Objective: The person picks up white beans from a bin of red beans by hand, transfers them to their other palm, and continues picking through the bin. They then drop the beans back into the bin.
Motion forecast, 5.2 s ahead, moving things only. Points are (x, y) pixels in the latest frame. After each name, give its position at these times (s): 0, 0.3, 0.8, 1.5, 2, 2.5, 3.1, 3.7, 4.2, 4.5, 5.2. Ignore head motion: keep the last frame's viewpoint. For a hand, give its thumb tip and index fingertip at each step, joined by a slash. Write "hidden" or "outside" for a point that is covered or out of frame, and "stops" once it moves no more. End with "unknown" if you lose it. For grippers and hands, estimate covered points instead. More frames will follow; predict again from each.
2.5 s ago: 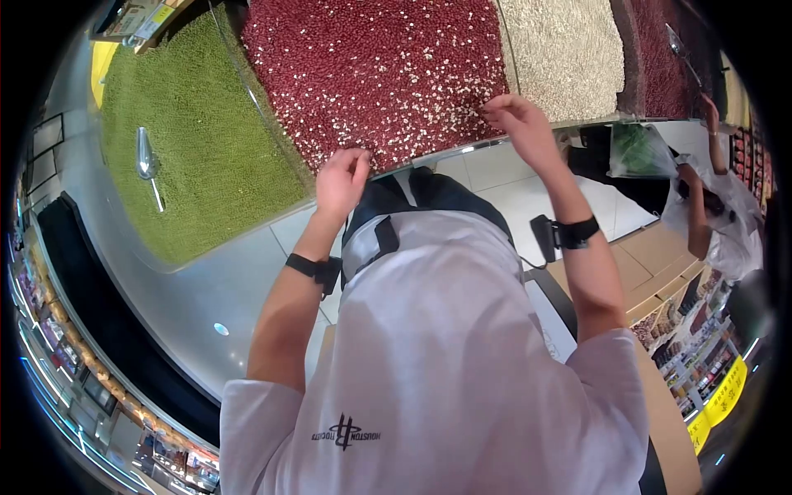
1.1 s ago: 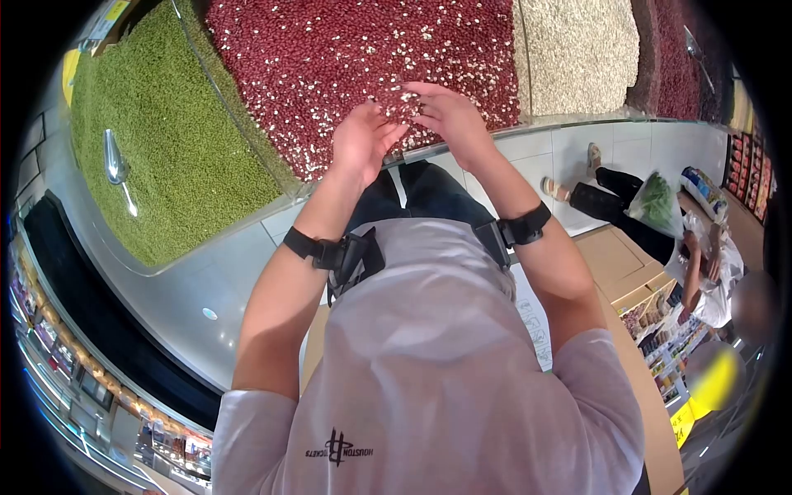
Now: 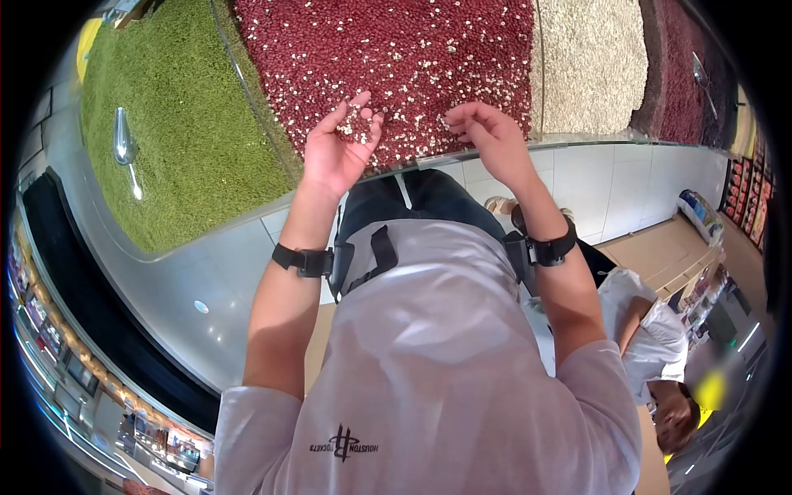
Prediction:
left hand: (343, 102)/(366, 91) (332, 99)/(362, 89) (297, 90)/(335, 85) (283, 79)/(324, 84) (327, 89)/(351, 84) (350, 133)/(356, 99) (336, 143)/(344, 135) (336, 142)/(358, 137) (361, 120)/(398, 113) (363, 116)/(399, 112) (378, 123)/(401, 111)
right hand: (469, 120)/(451, 113) (476, 118)/(457, 113) (484, 123)/(466, 113) (476, 147)/(459, 135) (531, 109)/(516, 103) (510, 119)/(498, 114) (425, 146)/(422, 136) (410, 140)/(410, 132) (419, 135)/(412, 126) (506, 89)/(506, 80) (503, 87)/(506, 79)

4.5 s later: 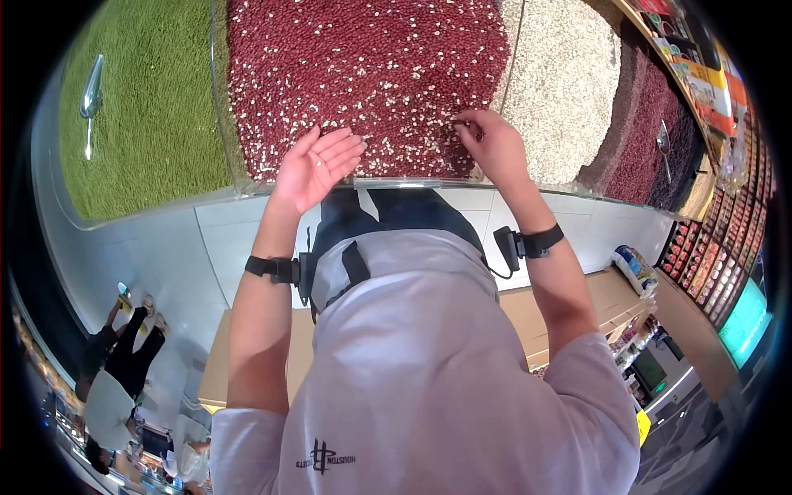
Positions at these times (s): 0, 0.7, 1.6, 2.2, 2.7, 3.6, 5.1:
small handful of white beans: (318, 162) (324, 162) (316, 164) (314, 171) (291, 170) (262, 171) (307, 204)
left hand: (314, 124)/(349, 128) (326, 134)/(352, 127) (317, 127)/(355, 129) (314, 130)/(345, 140) (297, 155)/(323, 130) (268, 151)/(297, 126) (312, 169)/(344, 135)
right hand: (460, 125)/(462, 115) (457, 122)/(462, 115) (429, 126)/(423, 118) (404, 150)/(400, 141) (394, 113)/(402, 100) (397, 104)/(393, 93) (406, 119)/(412, 107)

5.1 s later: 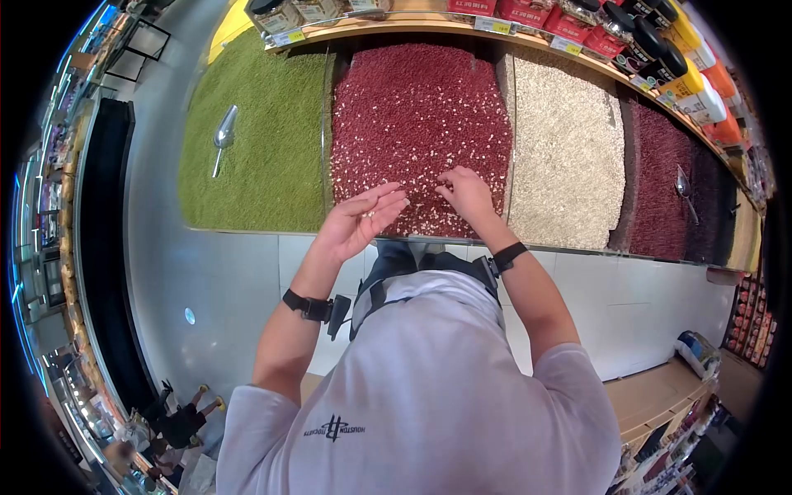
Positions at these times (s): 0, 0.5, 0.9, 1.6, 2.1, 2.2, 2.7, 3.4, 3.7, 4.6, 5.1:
small handful of white beans: (369, 215) (352, 216) (343, 202) (345, 197) (347, 194) (345, 195) (346, 194) (383, 190) (394, 184) (409, 189) (387, 183)
left hand: (373, 193)/(393, 182) (350, 190)/(376, 184) (343, 178)/(364, 170) (357, 176)/(387, 167) (358, 179)/(376, 161) (356, 180)/(376, 161) (359, 183)/(375, 160) (394, 171)/(413, 161) (406, 161)/(425, 160) (419, 157)/(439, 169) (395, 169)/(408, 158)
right hand: (440, 187)/(444, 179) (424, 189)/(426, 184) (423, 173)/(425, 171) (357, 202)/(350, 192) (453, 150)/(452, 145) (453, 155)/(452, 150) (449, 163)/(447, 155) (427, 160)/(424, 154) (436, 149)/(425, 148) (430, 183)/(424, 174) (502, 135)/(502, 129)

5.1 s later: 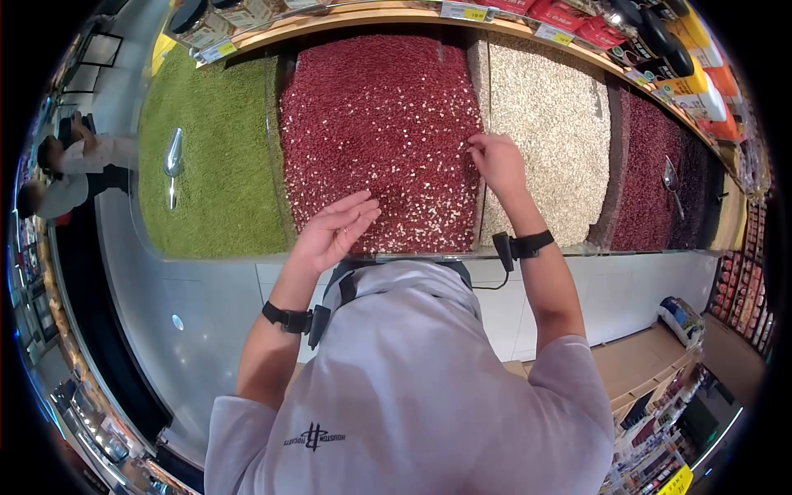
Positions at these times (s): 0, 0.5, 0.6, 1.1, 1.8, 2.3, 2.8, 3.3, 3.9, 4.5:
small handful of white beans: (344, 229) (322, 221) (324, 221) (328, 223) (326, 225) (325, 227) (328, 225) (331, 222) (354, 217) (349, 224)
left hand: (351, 210)/(365, 191) (337, 213)/(351, 177) (337, 213)/(352, 177) (339, 216)/(354, 181) (335, 216)/(350, 181) (334, 217)/(348, 182) unknown
right hand: (473, 145)/(473, 137) (464, 147)/(465, 137) (462, 147)/(464, 137) (457, 145)/(459, 138) (459, 148)/(462, 139) (460, 148)/(462, 144) (460, 148)/(461, 143) (455, 142)/(456, 141) (449, 146)/(448, 142) (453, 147)/(455, 141)

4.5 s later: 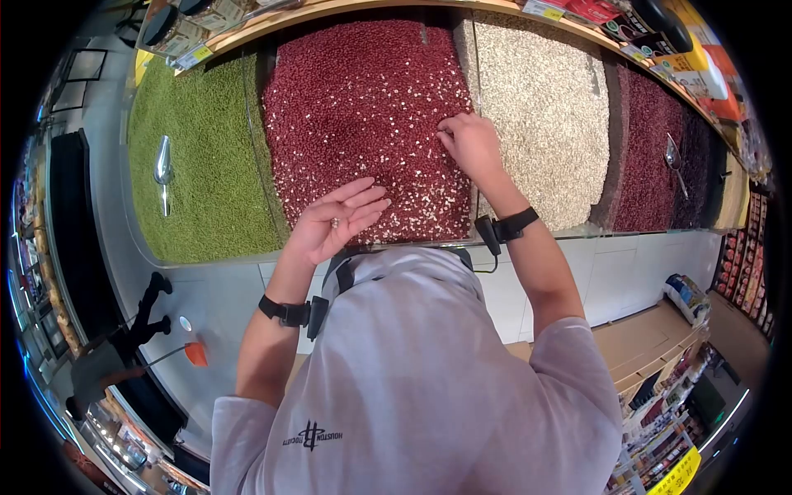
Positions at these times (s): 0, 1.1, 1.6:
small handful of white beans: (337, 222) (345, 244) (328, 250)
left hand: (348, 209)/(370, 178) (351, 211)/(378, 210) (329, 209)/(364, 214)
right hand: (443, 132)/(445, 126) (366, 237)/(357, 229) (424, 176)/(428, 169)

